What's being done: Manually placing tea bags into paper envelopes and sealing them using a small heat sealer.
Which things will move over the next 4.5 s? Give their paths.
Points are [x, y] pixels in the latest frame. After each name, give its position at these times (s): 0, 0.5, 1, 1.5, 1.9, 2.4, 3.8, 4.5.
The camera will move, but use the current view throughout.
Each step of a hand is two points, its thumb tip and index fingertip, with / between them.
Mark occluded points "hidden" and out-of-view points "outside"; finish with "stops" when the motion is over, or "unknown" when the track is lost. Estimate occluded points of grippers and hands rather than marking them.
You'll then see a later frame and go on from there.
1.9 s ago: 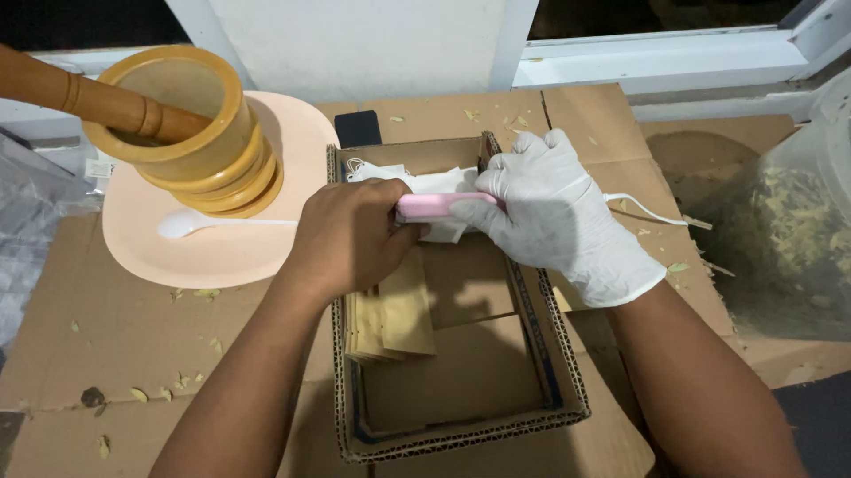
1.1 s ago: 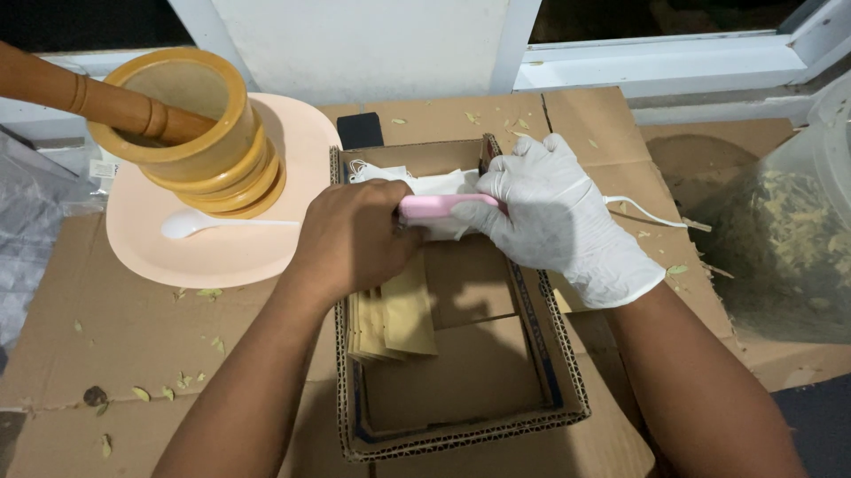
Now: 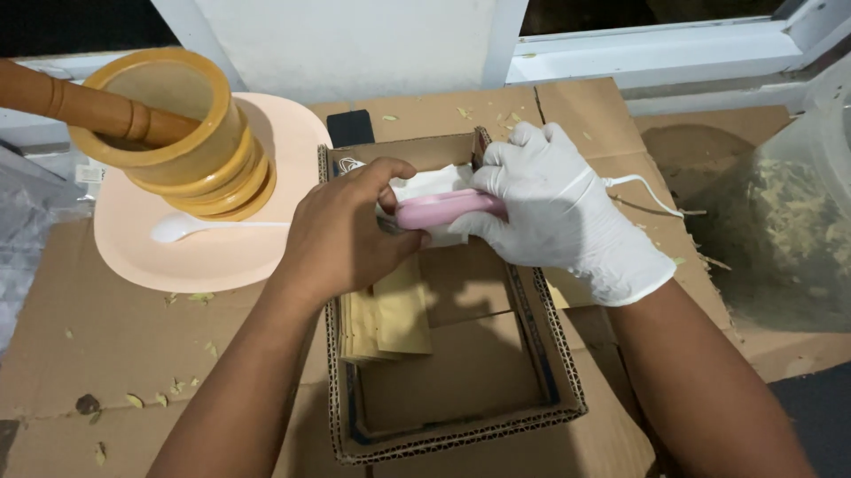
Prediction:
pink mini heat sealer: [489, 206] [492, 203] [510, 179] [593, 230] [688, 247] [690, 263] [680, 262] hidden
white filled tea bag: [433, 231] [433, 235] [426, 213] [476, 220] hidden hidden hidden hidden
brown paper envelope: hidden hidden hidden hidden [581, 272] [581, 272] [571, 254] [619, 185]
left hand: [422, 243]/[408, 178] [407, 243]/[408, 185] [412, 230]/[414, 157] [511, 249]/[509, 162] [611, 217]/[636, 182] [618, 233]/[635, 211] [546, 208]/[558, 188] [575, 172]/[571, 154]
right hand: [452, 224]/[496, 210] [453, 233]/[474, 174] [486, 195]/[524, 186] [535, 259]/[575, 234] [621, 254]/[682, 252] [638, 250]/[690, 260] [583, 265]/[608, 245] [623, 232]/[652, 168]

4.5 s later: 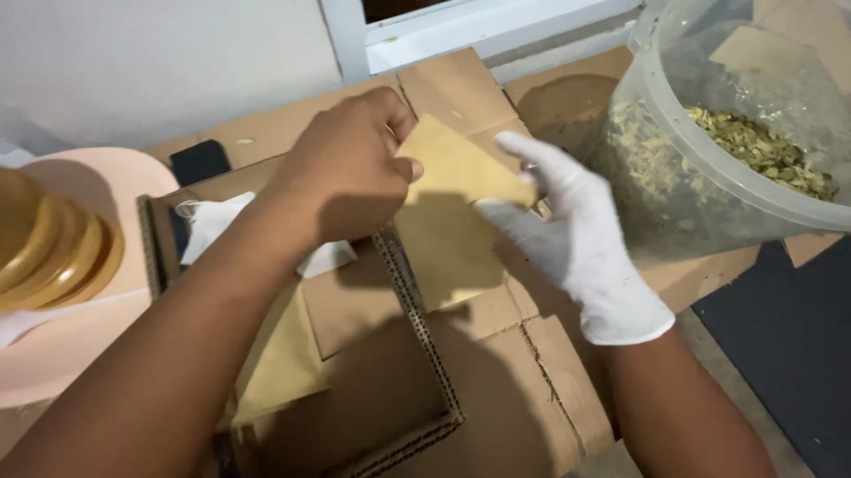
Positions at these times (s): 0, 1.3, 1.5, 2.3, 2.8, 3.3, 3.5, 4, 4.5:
brown paper envelope: [459, 170] [272, 262] [283, 275] [281, 274] [291, 280] [286, 275] [288, 273] [291, 280] [283, 287]
left hand: [413, 165]/[408, 146] [293, 257]/[273, 219] [275, 245]/[258, 207] [281, 250]/[248, 226] [292, 287]/[270, 223] [289, 273]/[261, 231] [292, 272]/[257, 242] [285, 266]/[288, 233] [284, 252]/[264, 246]
right hand: [486, 214]/[497, 141] [310, 228]/[287, 168] [317, 235]/[287, 179] [311, 251]/[284, 196] [320, 251]/[300, 200] [312, 256]/[298, 179] [311, 264]/[295, 192] [321, 246]/[307, 229] [308, 261]/[300, 243]

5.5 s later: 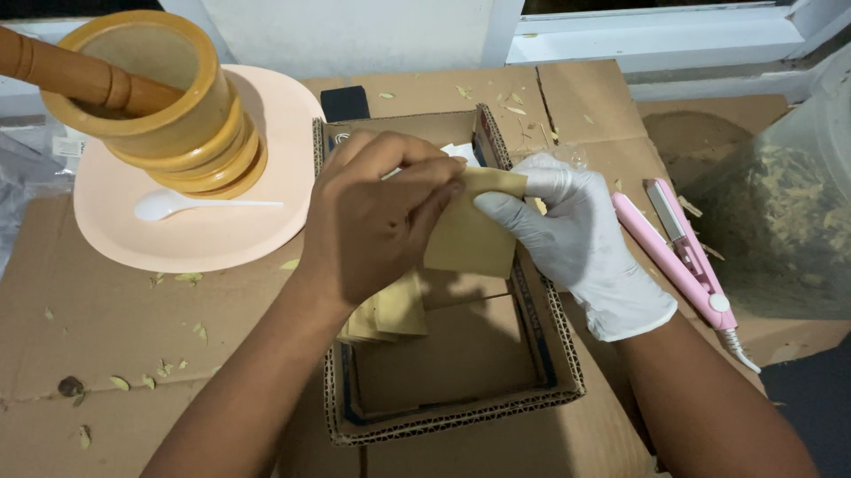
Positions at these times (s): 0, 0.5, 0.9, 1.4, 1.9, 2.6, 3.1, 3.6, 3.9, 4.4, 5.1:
brown paper envelope: [471, 222] [464, 228] [467, 227] [473, 234] [467, 210] [467, 243] [466, 251] [470, 256] [467, 198] [459, 208] [461, 201]
left hand: [458, 181]/[460, 170] [454, 176]/[450, 183] [453, 183]/[460, 160] [449, 177]/[457, 195] [449, 190]/[453, 167] [454, 197]/[434, 189] [454, 199]/[429, 188] [465, 207]/[435, 201] [444, 230]/[458, 143] [435, 218]/[431, 181] [442, 210]/[450, 183]
right hand: [482, 199]/[471, 174] [478, 196]/[473, 178] [478, 192]/[477, 180] [479, 190]/[479, 189] [473, 206]/[468, 167] [477, 204]/[482, 173] [480, 187]/[459, 183] [481, 203]/[484, 163] [515, 175]/[531, 119] [503, 191]/[521, 124] [487, 209]/[506, 126]

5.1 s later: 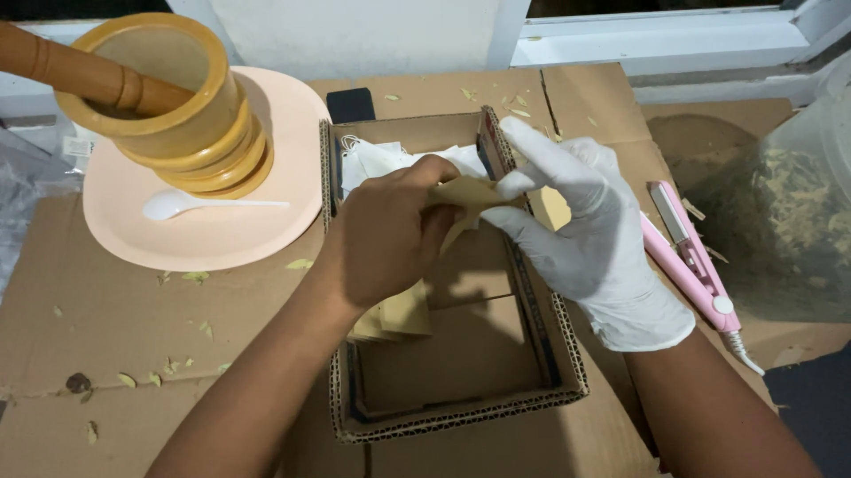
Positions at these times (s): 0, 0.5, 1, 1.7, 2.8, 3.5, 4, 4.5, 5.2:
brown paper envelope: [465, 202] [463, 200] [467, 205] [478, 205] [486, 189] [493, 188] [495, 179] [476, 188] [470, 191]
left hand: [447, 211]/[455, 184] [455, 233]/[461, 181] [462, 227]/[460, 181] [468, 245]/[468, 158] [475, 256]/[465, 128] [467, 266]/[461, 128] [467, 254]/[449, 142] [497, 244]/[460, 127] [489, 255]/[461, 139]
right hand: [491, 210]/[511, 127] [497, 202]/[513, 133] [495, 212]/[505, 144] [497, 207]/[510, 137] [504, 194]/[547, 99] [512, 185]/[540, 100] [524, 175]/[545, 96] [485, 213]/[507, 132] [512, 223]/[549, 124]

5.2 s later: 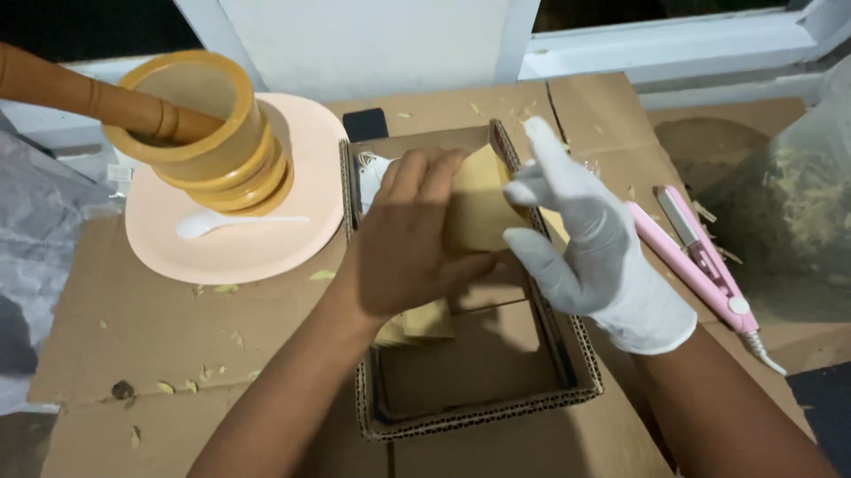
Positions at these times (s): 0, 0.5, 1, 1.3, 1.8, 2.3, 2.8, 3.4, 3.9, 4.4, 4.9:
white filled tea bag: hidden hidden hidden hidden hidden hidden [488, 234] [496, 214] [514, 165] [523, 157] [505, 181]
brown paper envelope: [479, 202] [481, 211] [483, 219] [471, 230] [465, 225] [459, 212] [458, 213] [457, 212] [450, 200] [465, 223] [461, 230]
left hand: [499, 262]/[468, 153] [494, 260]/[467, 176] [494, 267]/[470, 176] [495, 262]/[474, 175] [494, 256]/[459, 211] [494, 243]/[449, 195] [495, 243]/[447, 191] [496, 245]/[455, 177] [497, 229]/[432, 150] [500, 259]/[460, 169] [496, 264]/[465, 176]
right hand: [519, 230]/[549, 138] [493, 233]/[519, 146] [485, 247]/[506, 186] [476, 265]/[474, 192] [483, 250]/[465, 222] [518, 192]/[529, 117] [493, 258]/[489, 147] [506, 209]/[487, 187] [553, 158]/[560, 105] [554, 183]/[547, 151] [541, 196]/[537, 156]

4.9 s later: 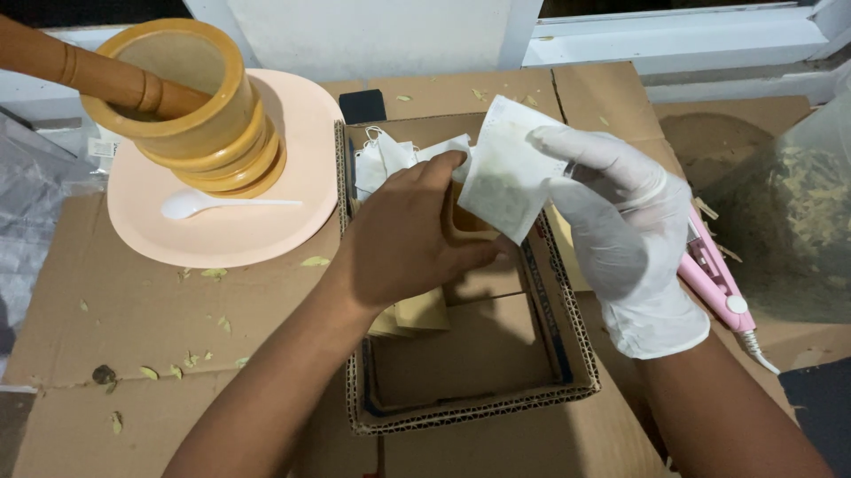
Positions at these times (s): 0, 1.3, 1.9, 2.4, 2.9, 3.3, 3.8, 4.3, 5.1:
white filled tea bag: [512, 169] [514, 146] [505, 155] [515, 163] [515, 170] [497, 164] [488, 158] [487, 156] [474, 169]
left hand: [498, 256]/[469, 162] [505, 262]/[463, 193] [504, 247]/[460, 145] [497, 256]/[456, 144] [498, 262]/[455, 145] [505, 262]/[467, 157] [498, 253]/[462, 156] [499, 248]/[458, 154] [488, 239]/[447, 133]
right hand: [550, 185]/[547, 143] [527, 181]/[549, 167] [517, 192]/[538, 171] [490, 208]/[498, 181] [501, 202]/[499, 192] [500, 204]/[504, 176] [496, 203]/[505, 171] [488, 205]/[479, 184] [480, 227]/[474, 196]

